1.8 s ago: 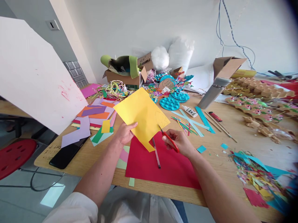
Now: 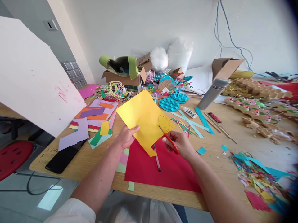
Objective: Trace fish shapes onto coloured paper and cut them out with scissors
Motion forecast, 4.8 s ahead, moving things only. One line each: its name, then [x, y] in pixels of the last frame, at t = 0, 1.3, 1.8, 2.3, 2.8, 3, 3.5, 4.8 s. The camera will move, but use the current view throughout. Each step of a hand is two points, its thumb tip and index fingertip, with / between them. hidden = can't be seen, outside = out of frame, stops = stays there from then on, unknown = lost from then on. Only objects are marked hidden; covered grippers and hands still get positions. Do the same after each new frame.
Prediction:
large yellow paper sheet: [144, 120] [145, 121] [145, 121] [146, 122] [146, 123] [146, 123] [148, 125] [147, 121]

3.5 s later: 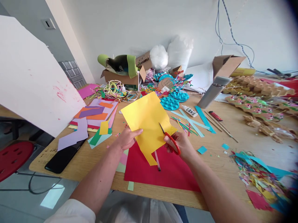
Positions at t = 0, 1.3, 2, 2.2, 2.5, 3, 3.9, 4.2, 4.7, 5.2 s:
red-handled scissors: [170, 140] [171, 139] [208, 139] [203, 140] [199, 140] [198, 141] [195, 142] [193, 142] stops
left hand: [144, 130]/[144, 119] [142, 127]/[142, 119] [137, 123]/[139, 115] [135, 125]/[138, 116] [135, 126]/[139, 117] [137, 126]/[140, 119] [139, 128]/[141, 118] [139, 127]/[142, 119] [141, 128]/[144, 120] [142, 129]/[144, 119]
right hand: [159, 139]/[167, 145] [160, 139]/[168, 147] [194, 148]/[199, 139] [189, 151]/[197, 141] [185, 151]/[194, 142] [185, 151]/[194, 142] [182, 150]/[194, 142] [181, 150]/[194, 142] [179, 149]/[191, 142] [180, 147]/[193, 142]

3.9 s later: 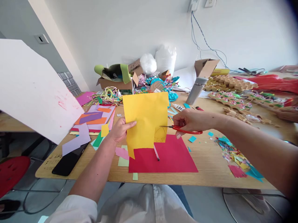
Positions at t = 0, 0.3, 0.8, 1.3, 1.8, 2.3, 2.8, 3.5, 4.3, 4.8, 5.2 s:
large yellow paper sheet: [146, 121] [146, 120] [147, 120] [146, 120] [148, 119] [148, 118] [135, 114] [132, 114] [124, 112] stops
red-handled scissors: [183, 129] [181, 130] [180, 130] [180, 130] [181, 132] [181, 132] [189, 137] [169, 154] stops
small yellow paper piece: hidden hidden hidden hidden hidden [161, 141] [188, 150] stops
left hand: [138, 123]/[139, 116] [138, 123]/[139, 117] [139, 123]/[141, 117] [140, 124]/[141, 117] [142, 125]/[142, 116] [143, 125]/[143, 118] [136, 122]/[134, 114] [133, 122]/[130, 115] [125, 119]/[123, 115] stops
right hand: [173, 136]/[182, 130] [172, 136]/[182, 129] [171, 136]/[180, 130] [172, 135]/[181, 129] [171, 136]/[180, 131] [171, 137]/[181, 131] [179, 142]/[188, 138] [172, 153]/[176, 152] [192, 153]/[183, 146] [192, 153]/[186, 149] [189, 151]/[188, 142]

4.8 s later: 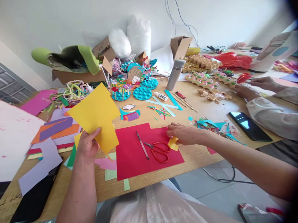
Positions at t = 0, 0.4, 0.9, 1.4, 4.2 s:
large yellow paper sheet: [96, 116] [98, 116] [98, 117] [99, 118] outside
small yellow paper piece: [174, 144] [174, 141] [174, 143] [146, 108] [128, 107]
left hand: [101, 128]/[97, 122] [102, 127]/[97, 121] [103, 127]/[99, 122] [101, 128]/[99, 123] [11, 121]/[1, 122]
right hand: [177, 143]/[172, 141] [175, 142]/[173, 133] [176, 141]/[173, 138] [146, 109]/[148, 103] unknown

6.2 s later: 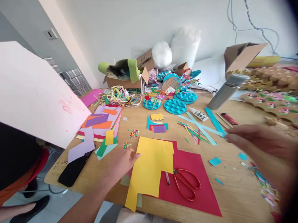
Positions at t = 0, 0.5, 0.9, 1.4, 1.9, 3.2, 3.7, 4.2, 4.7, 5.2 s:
small yellow paper piece: [157, 116] [156, 117] [156, 117] [169, 123] [174, 135] hidden hidden hidden [176, 137] [175, 135]
small purple paper piece: [159, 129] [159, 129] [159, 129] [159, 129] [159, 129] [162, 134] stops
left hand: [138, 154]/[134, 157] [169, 140]/[162, 131] [166, 143]/[161, 134] [167, 143]/[161, 134] [164, 139]/[159, 131] [155, 139]/[157, 131] [155, 139]/[157, 131] [156, 139]/[157, 134] [156, 138]/[157, 135] [158, 138]/[157, 135]
right hand: [228, 138]/[224, 133] [164, 117]/[161, 116] [159, 119]/[159, 115] [170, 123]/[171, 121] [179, 135]/[177, 132] [168, 133]/[159, 130] [167, 131]/[159, 129] [166, 127]/[159, 125] [176, 128]/[173, 126] [178, 137]/[178, 133]

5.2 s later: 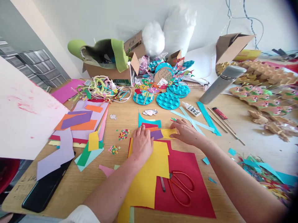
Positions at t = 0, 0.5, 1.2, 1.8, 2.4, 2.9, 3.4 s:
small yellow paper piece: [169, 133] [170, 132] [171, 133] [177, 123] [153, 126] stops
left hand: [151, 138]/[149, 134] [151, 138]/[149, 134] [159, 143]/[158, 145] [159, 144]/[157, 145] [161, 146]/[157, 145] [160, 145]/[157, 145] [159, 143]/[156, 144]
right hand: [171, 134]/[171, 130] [171, 132]/[171, 129] [172, 131]/[173, 129] [177, 121]/[178, 121] [153, 121]/[148, 122] [169, 131]/[167, 128] [208, 175]/[206, 170]

